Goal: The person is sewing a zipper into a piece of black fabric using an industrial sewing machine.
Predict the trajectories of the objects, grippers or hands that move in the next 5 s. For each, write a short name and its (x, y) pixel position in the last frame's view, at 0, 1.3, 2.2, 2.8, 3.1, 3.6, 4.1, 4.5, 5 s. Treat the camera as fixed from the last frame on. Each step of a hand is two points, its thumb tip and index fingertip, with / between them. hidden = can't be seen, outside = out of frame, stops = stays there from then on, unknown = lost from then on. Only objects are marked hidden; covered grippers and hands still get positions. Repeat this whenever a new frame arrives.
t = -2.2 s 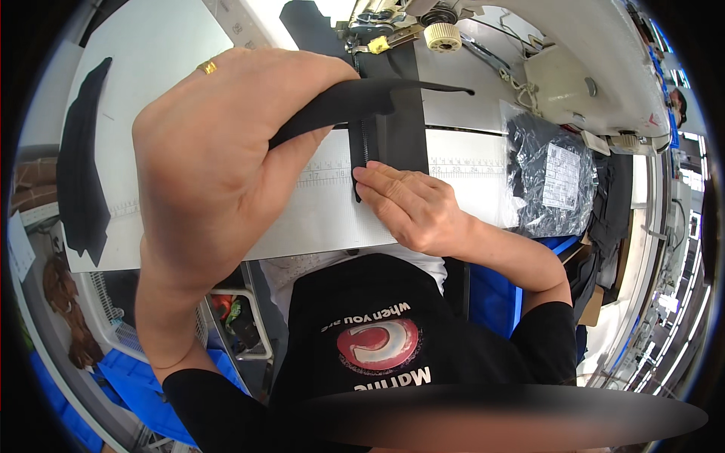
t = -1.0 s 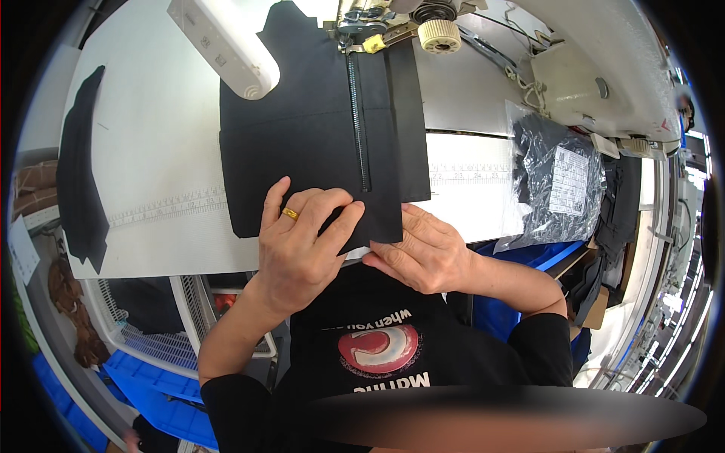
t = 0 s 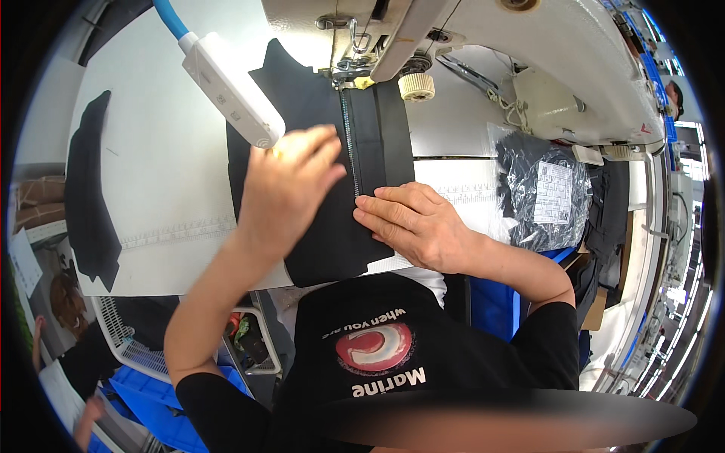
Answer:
black fabric panel with zipper: (334, 176) (325, 174) (326, 170) (324, 161) (322, 154) (321, 134) (318, 118) (315, 104) (308, 96)
left hand: (340, 174)/(338, 152) (333, 148)/(336, 121) (336, 170)/(338, 133) (333, 158)/(337, 123) (336, 149)/(340, 113) (338, 146)/(339, 115) (330, 142)/(334, 114) (334, 147)/(338, 114) (339, 153)/(338, 116)
right hand: (384, 237)/(362, 213) (380, 242)/(360, 213) (375, 231)/(358, 204) (374, 222)/(357, 191) (374, 214)/(355, 180) (372, 195)/(354, 160) (369, 179)/(351, 144) (368, 168)/(350, 133) (365, 153)/(350, 117)

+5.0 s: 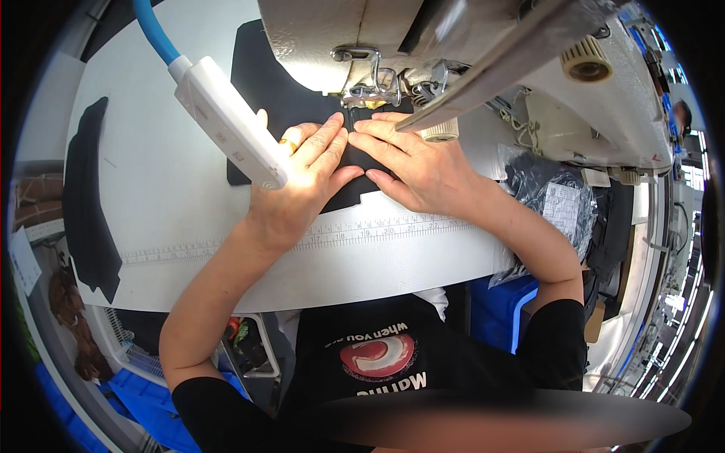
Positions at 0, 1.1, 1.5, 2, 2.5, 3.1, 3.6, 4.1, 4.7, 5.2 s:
black fabric panel with zipper: (315, 111) (304, 103) (304, 102) (304, 102) (302, 102) (301, 103) (333, 119) (305, 107) (299, 99) (299, 96)
left hand: (346, 171)/(346, 133) (347, 159)/(350, 125) (351, 166)/(349, 129) (351, 171)/(348, 130) (326, 153)/(345, 129) (325, 152)/(344, 130) (296, 147)/(324, 119) (322, 151)/(334, 125) (328, 152)/(344, 127) (325, 148)/(345, 121)
right hand: (373, 173)/(359, 136) (371, 152)/(374, 145) (376, 146)/(373, 137) (400, 91)/(391, 112) (397, 105)/(385, 113) (392, 99)/(376, 96) (361, 120)/(345, 108) (371, 119)/(362, 105) (377, 134)/(372, 118) (380, 135)/(376, 125)

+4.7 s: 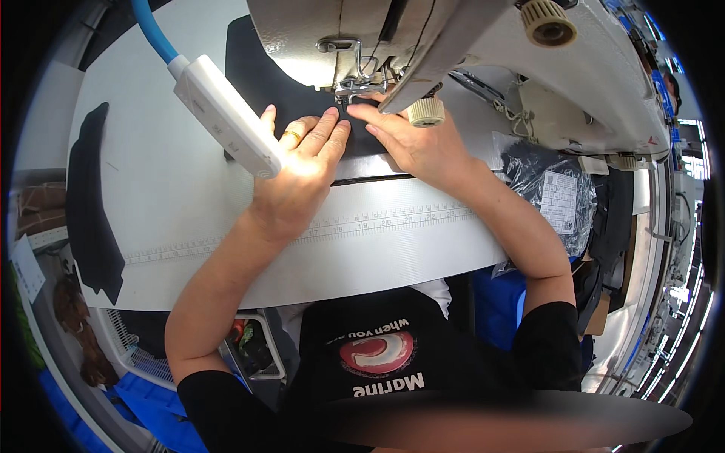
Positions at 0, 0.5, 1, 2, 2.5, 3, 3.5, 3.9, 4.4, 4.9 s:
black fabric panel with zipper: (297, 97) (296, 95) (295, 96) (290, 94) (291, 94) (293, 96) (291, 96) (288, 92) (291, 101) (421, 119)
left hand: (327, 148)/(341, 123) (323, 144)/(341, 117) (324, 146)/(340, 122) (327, 142)/(340, 115) (321, 139)/(335, 115) (321, 135)/(336, 112) (323, 132)/(337, 109) (323, 130)/(338, 108) (335, 136)/(348, 108) (308, 145)/(327, 117)
right hand: (374, 129)/(368, 114) (377, 130)/(372, 120) (679, 103)/(679, 103) (662, 106)/(657, 109) (669, 113)/(661, 112) (678, 158)/(669, 141) (665, 143)/(656, 135) (666, 139)/(657, 127) (503, 118)/(488, 100) (514, 116)/(513, 94)

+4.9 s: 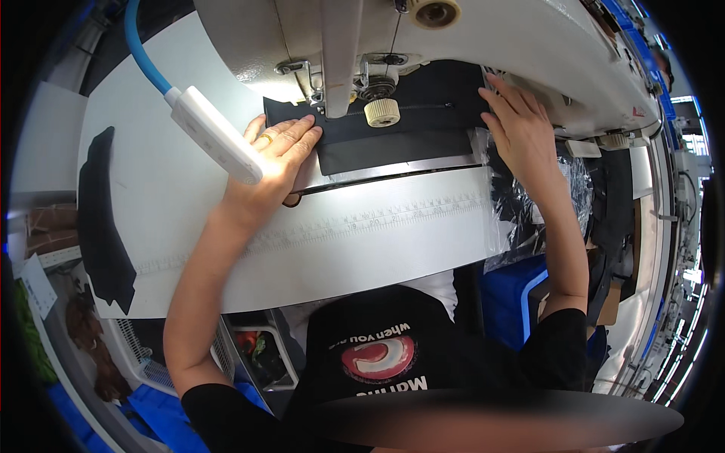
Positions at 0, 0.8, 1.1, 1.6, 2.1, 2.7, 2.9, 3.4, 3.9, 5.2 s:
black fabric panel with zipper: (402, 122) (405, 123) (400, 120) (396, 120) (398, 119) (402, 118) (400, 120) (401, 119) (375, 157) (376, 143)
left hand: (299, 156)/(313, 129) (302, 153)/(315, 127) (299, 149)/(312, 130) (295, 146)/(315, 127) (299, 148)/(312, 130) (299, 143)/(312, 127) (302, 145)/(312, 130) (303, 142)/(312, 128) (299, 208)/(313, 186) (322, 141)/(307, 158)
right hand: (496, 110)/(492, 87) (666, 109)/(659, 104) (664, 102)/(654, 100) (662, 104)/(654, 101) (659, 105)/(653, 101) (667, 133)/(655, 116) (664, 132)/(655, 115) (655, 120)/(658, 123) (443, 201)/(436, 178) (354, 231)/(333, 184)

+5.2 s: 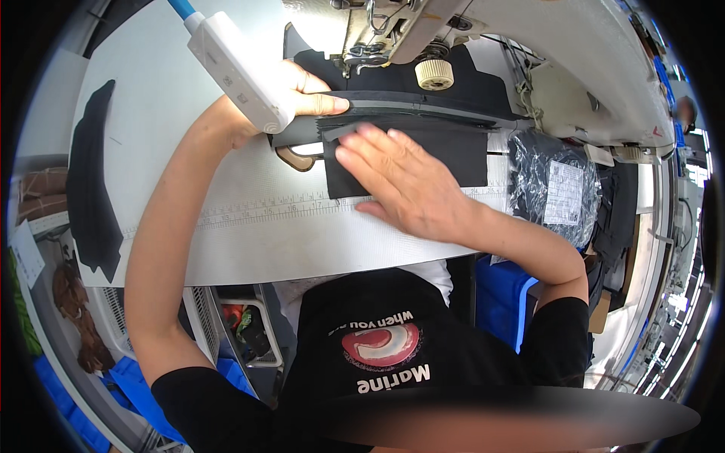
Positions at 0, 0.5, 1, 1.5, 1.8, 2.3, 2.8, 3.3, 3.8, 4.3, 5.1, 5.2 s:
black fabric panel with zipper: (399, 116) (399, 114) (407, 109) (400, 125) (408, 85) (429, 81) (434, 81) (429, 81) (421, 80) stops
left hand: (340, 107)/(322, 124) (346, 98)/(326, 120) (327, 147)/(334, 133) (322, 176)/(337, 161) (324, 113)/(341, 93) (323, 110)/(336, 91) (324, 111)/(339, 91) (321, 111)/(340, 88) (321, 103)/(339, 86) (316, 108)/(336, 92) stops
right hand: (363, 206)/(349, 153) (359, 212)/(342, 158) (380, 220)/(357, 181) (460, 89)/(473, 86) (458, 40)/(465, 24) unknown

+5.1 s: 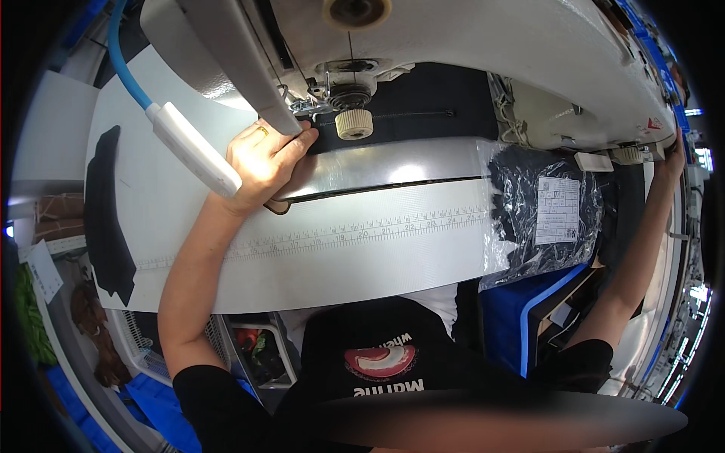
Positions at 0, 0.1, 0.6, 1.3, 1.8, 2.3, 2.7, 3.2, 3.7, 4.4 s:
black fabric panel with zipper: (392, 106) (392, 107) (397, 107) (396, 110) (398, 112) (400, 109) (400, 108) (405, 102) stops
left hand: (298, 148)/(311, 132) (298, 149)/(309, 133) (302, 149)/(310, 132) (299, 163)/(319, 131) (302, 160)/(314, 135) (305, 159)/(315, 134) (305, 158)/(316, 133) (302, 154)/(313, 122) (302, 153)/(311, 127) (303, 144)/(311, 126)
right hand: (677, 126)/(671, 116) (676, 130)/(670, 120) (672, 123)/(661, 114) (372, 144)/(361, 136) (361, 149)/(352, 140) (359, 147)/(343, 131) (361, 149)/(345, 131) (365, 147)/(356, 135) unknown

